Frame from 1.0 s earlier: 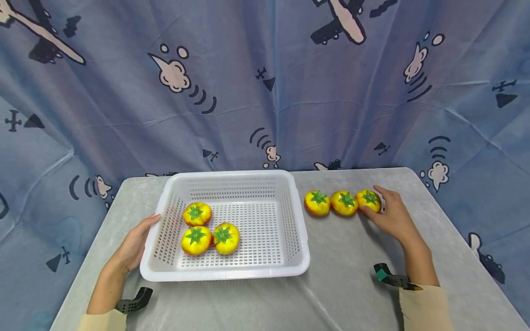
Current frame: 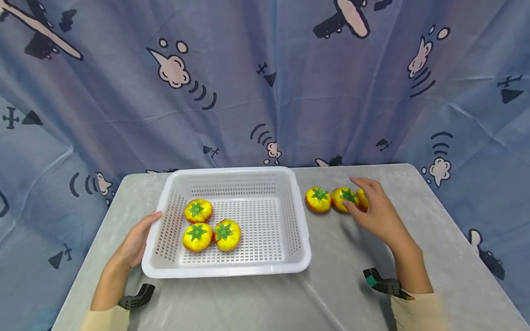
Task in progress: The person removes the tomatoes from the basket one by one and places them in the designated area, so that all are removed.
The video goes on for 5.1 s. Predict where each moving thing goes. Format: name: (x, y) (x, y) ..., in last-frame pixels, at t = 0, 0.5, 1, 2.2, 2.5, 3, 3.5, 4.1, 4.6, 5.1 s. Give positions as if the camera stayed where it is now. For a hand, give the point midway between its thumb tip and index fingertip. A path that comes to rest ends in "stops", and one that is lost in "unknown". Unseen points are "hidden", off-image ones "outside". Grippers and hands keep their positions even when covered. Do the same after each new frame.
yellow-red tomato with green stem: (228, 234) (228, 234) (228, 234) (228, 234) (228, 234) (227, 235) (226, 235) (226, 232) (231, 226) (243, 218)
right hand: (355, 191) (321, 198) (299, 198) (246, 216) (236, 223) (228, 235) (227, 238) (230, 235) (235, 229) (244, 221)

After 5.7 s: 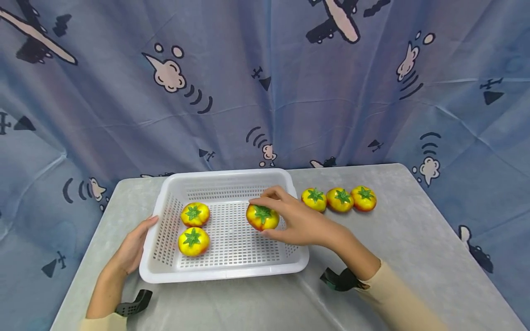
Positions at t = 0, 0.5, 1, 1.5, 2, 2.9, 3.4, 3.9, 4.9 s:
yellow-red tomato with green stem: (263, 216) (284, 212) (310, 208) (322, 212) (321, 220) stops
right hand: (265, 218) (287, 214) (313, 209) (325, 211) (324, 219) (325, 223) (324, 223) (325, 223) (324, 214)

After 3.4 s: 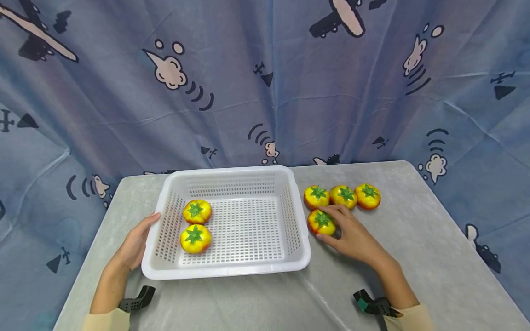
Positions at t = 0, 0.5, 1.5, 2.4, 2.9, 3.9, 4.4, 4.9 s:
right hand: (327, 221) (327, 221) (327, 212) (297, 201) (269, 204) (237, 206) (223, 215) (206, 227)

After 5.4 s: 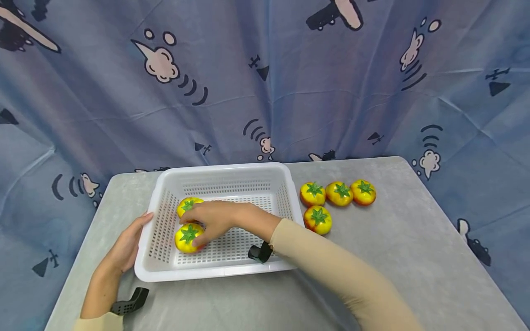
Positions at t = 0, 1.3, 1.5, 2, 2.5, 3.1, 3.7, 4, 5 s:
yellow-red tomato with green stem: (190, 237) (192, 236) (195, 233) (209, 226) (228, 216) (256, 209) (285, 209) (297, 208) (343, 207)
right hand: (196, 234) (199, 237) (201, 234) (215, 228) (234, 219) (263, 212) (291, 211) (303, 211) (348, 209)

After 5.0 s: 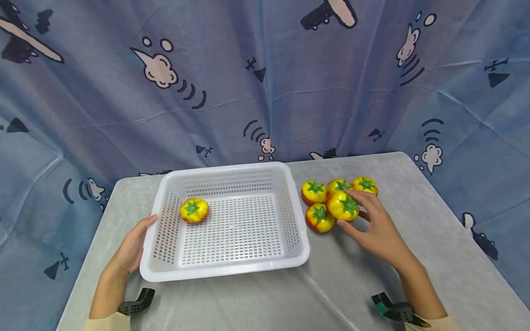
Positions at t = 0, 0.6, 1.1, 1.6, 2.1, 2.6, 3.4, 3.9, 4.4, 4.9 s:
right hand: (349, 206) (355, 210) (353, 214) (352, 213) (352, 213) (354, 208) (332, 193) (316, 187) (295, 186) (270, 184)

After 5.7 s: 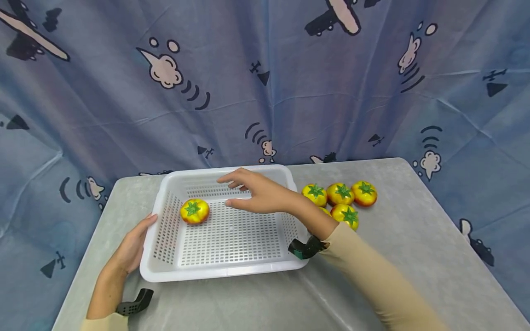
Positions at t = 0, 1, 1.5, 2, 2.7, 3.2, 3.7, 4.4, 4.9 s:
yellow-red tomato with green stem: (195, 211) (195, 211) (195, 211) (193, 213) (194, 213) (193, 213) (196, 210) (207, 210) (215, 213)
right hand: (231, 194) (207, 202) (196, 207) (197, 213) (199, 212) (200, 212) (203, 209) (213, 211) (222, 213)

